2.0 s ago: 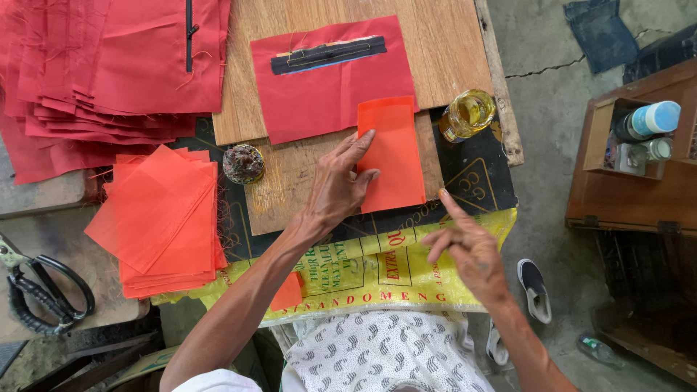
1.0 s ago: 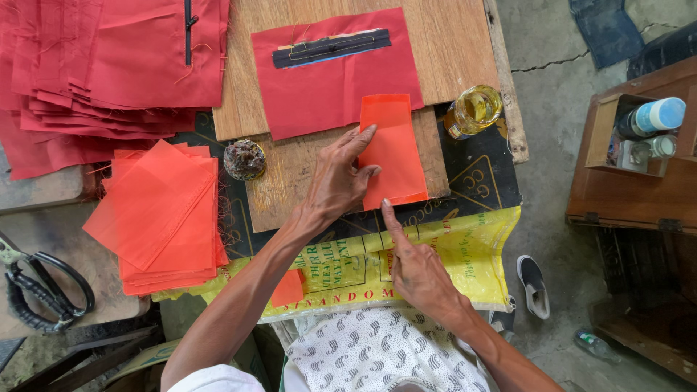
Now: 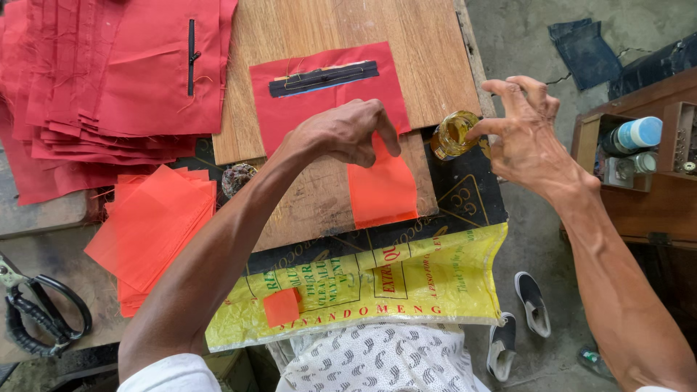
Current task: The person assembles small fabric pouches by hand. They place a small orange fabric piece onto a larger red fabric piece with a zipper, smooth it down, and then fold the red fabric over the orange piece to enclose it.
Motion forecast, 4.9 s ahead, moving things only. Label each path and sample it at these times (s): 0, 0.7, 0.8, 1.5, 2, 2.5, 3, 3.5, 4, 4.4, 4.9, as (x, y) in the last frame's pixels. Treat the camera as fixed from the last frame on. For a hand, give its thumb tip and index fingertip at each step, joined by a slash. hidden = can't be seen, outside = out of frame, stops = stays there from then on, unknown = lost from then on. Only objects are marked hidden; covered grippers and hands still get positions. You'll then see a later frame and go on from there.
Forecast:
small orange fabric piece: (382, 185) (389, 189) (393, 192) (430, 216) (403, 175) (402, 173) (373, 185) (370, 189) stops
left hand: (357, 160)/(388, 149) (357, 173)/(399, 173) (357, 180)/(399, 176) (405, 233)/(457, 221) (382, 185)/(388, 150) (405, 184)/(402, 147) (345, 197)/(336, 170) (344, 201)/(335, 173) (340, 202)/(332, 173) (337, 203)/(332, 177) (329, 200)/(320, 168)
right hand: (500, 149)/(472, 142) (499, 149)/(457, 137) (494, 151)/(457, 140) (495, 150)/(454, 139) (506, 145)/(474, 143) (494, 142)/(463, 142) (571, 135)/(546, 126) (436, 147)/(510, 96) (425, 256)/(431, 208) (404, 267)/(416, 208) (388, 275)/(383, 213)

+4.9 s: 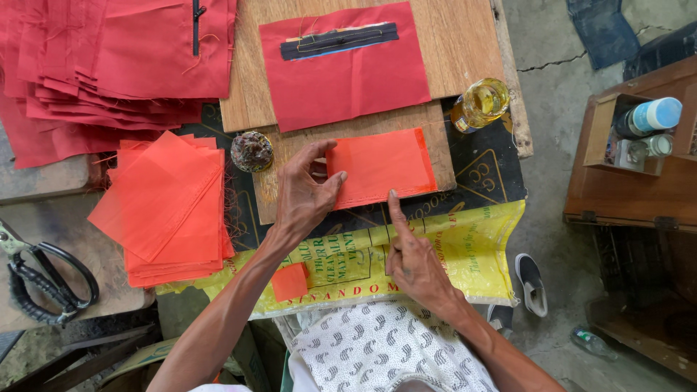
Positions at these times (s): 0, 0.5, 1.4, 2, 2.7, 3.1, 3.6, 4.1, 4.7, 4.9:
small orange fabric piece: (381, 168) (380, 169) (377, 170) (378, 169) (376, 173) (397, 176) (444, 200) (409, 122) (368, 95) (361, 97)
left hand: (343, 176)/(335, 142) (340, 170)/(324, 129) (340, 170)/(321, 128) (339, 170)/(321, 129) (342, 159)/(319, 131) (330, 160)/(353, 144) (277, 128)/(300, 111) (251, 70)/(352, 59) (322, 93)/(294, 58) (318, 90)/(289, 57)
right hand: (400, 255)/(399, 191) (377, 257)/(342, 204) (420, 251)/(401, 199) (373, 265)/(360, 201) (386, 198)/(412, 135) (376, 196)/(424, 144) (444, 198)/(476, 65) (459, 95)/outside (405, 64)/outside (395, 71)/(407, 13)

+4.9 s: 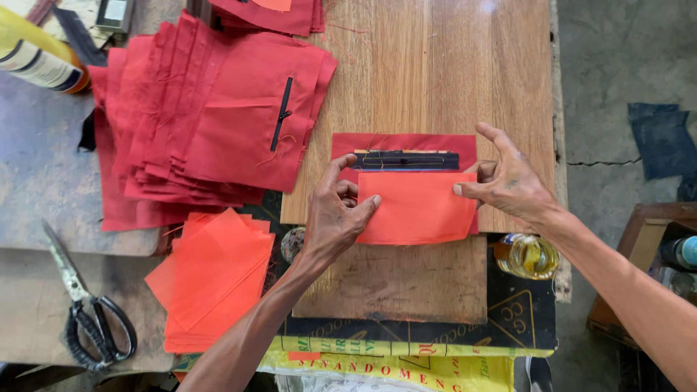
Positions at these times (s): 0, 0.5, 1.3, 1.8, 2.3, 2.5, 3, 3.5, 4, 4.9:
small orange fabric piece: (416, 207) (403, 194) (401, 193) (402, 194) (397, 191) (397, 191) (392, 188) (393, 188) (394, 188) (396, 181)
left hand: (376, 198)/(354, 157) (369, 186)/(346, 149) (365, 185)/(343, 149) (366, 183)/(342, 145) (336, 181)/(312, 146) (341, 182)/(337, 145) (342, 194)/(340, 148) (346, 212)/(344, 152) (347, 212)/(345, 154) (348, 200)/(347, 149)
right hand: (456, 189)/(478, 125) (453, 175)/(477, 118) (456, 164)/(475, 115) (450, 163)/(475, 111) (448, 162)/(471, 112) (447, 161)/(468, 112) (443, 198)/(456, 126) (443, 217)/(442, 139) (446, 215)/(444, 139) (447, 198)/(456, 129)

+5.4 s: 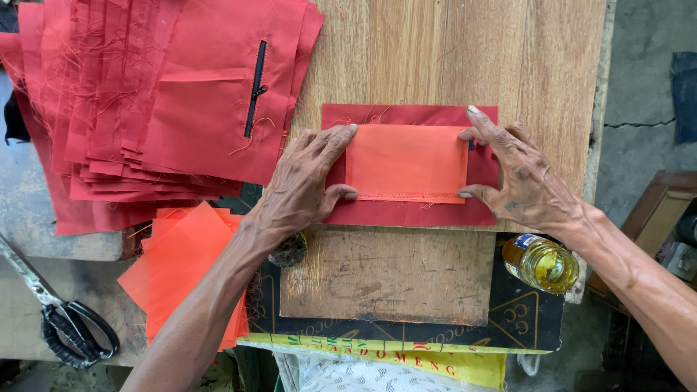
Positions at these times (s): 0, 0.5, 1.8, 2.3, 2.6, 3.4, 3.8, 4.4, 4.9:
small orange fabric piece: (406, 163) (410, 163) (417, 166) (417, 166) (414, 164) (426, 162) (390, 160) (425, 162) (416, 161)
left hand: (356, 195)/(350, 123) (356, 192)/(345, 120) (503, 58)/(514, 5) (503, 52)/(530, 4) (406, 57)/(407, 9) (435, 126)/(455, 88) (454, 131)/(491, 99) (434, 116)/(420, 60) (411, 114)/(396, 59)
right hand: (464, 199)/(472, 108) (466, 198)/(478, 107) (465, 197)/(503, 104) (464, 198)/(503, 106) (470, 200)/(506, 105) (469, 195)/(516, 103) (465, 195)/(517, 101) stops

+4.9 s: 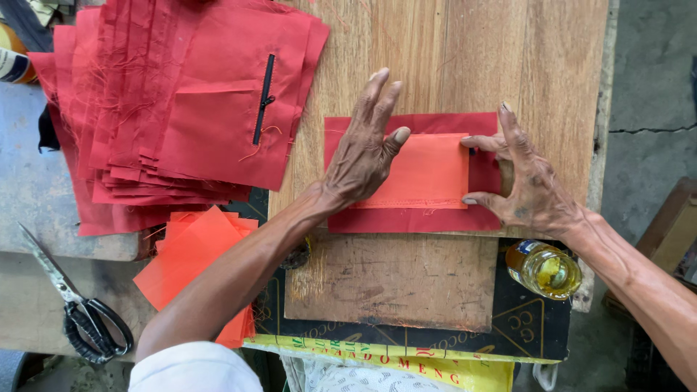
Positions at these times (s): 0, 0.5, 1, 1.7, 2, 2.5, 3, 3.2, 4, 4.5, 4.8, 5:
small orange fabric piece: (412, 171) (408, 168) (407, 168) (410, 168) (409, 166) (422, 158) (421, 173) (413, 167) (400, 173) stops
left hand: (405, 126)/(389, 75) (374, 108)/(365, 64) (345, 214)/(349, 118) (349, 216)/(349, 126) (350, 204)/(346, 115) (424, 166)/(417, 103) (424, 167)/(413, 101) (420, 167)/(407, 103) (413, 160)/(407, 106) (425, 189)/(428, 125) (425, 185)/(427, 121) (423, 185)/(423, 119)
right hand: (468, 203)/(506, 108) (469, 198)/(504, 103) (468, 204)/(499, 105) (471, 206)/(498, 108) (470, 205)/(495, 109) (470, 198)/(498, 101) (462, 33)/(475, 19) (460, 99)/(491, 54) (463, 131)/(488, 97) (479, 119)/(499, 84) (485, 85)/(506, 49) (499, 73)/(526, 34)

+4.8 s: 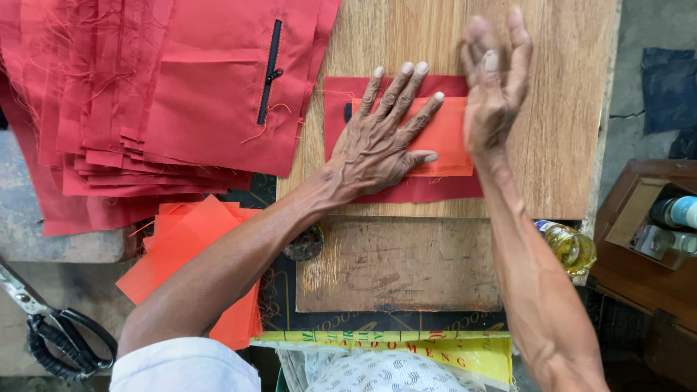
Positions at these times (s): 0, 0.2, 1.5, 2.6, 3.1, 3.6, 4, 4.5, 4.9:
small orange fabric piece: (430, 137) (430, 137) (409, 104) outside stops
red fabric panel with zipper: (408, 139) (408, 139) (407, 108) outside stops
red fabric panel with zipper: (231, 78) (231, 78) (231, 78) (231, 78) (231, 78) (188, 13) (169, 8) (294, 77) (438, 130)
left hand: (438, 160)/(439, 93) (437, 160)/(436, 91) (394, 62)/outside outside outside (237, 61)/(232, 54) (187, 25)/(190, 19) (206, 84)/(232, 66) (209, 32)/(308, 40)
right hand: (501, 54)/(522, 18) (520, 41)/(546, 1) (522, 76)/(551, 43) (460, 73)/(480, 34) (460, 59)/(474, 30) (462, 69)/(472, 36) (450, 73)/(465, 35) (473, 83)/outside (546, 87)/outside

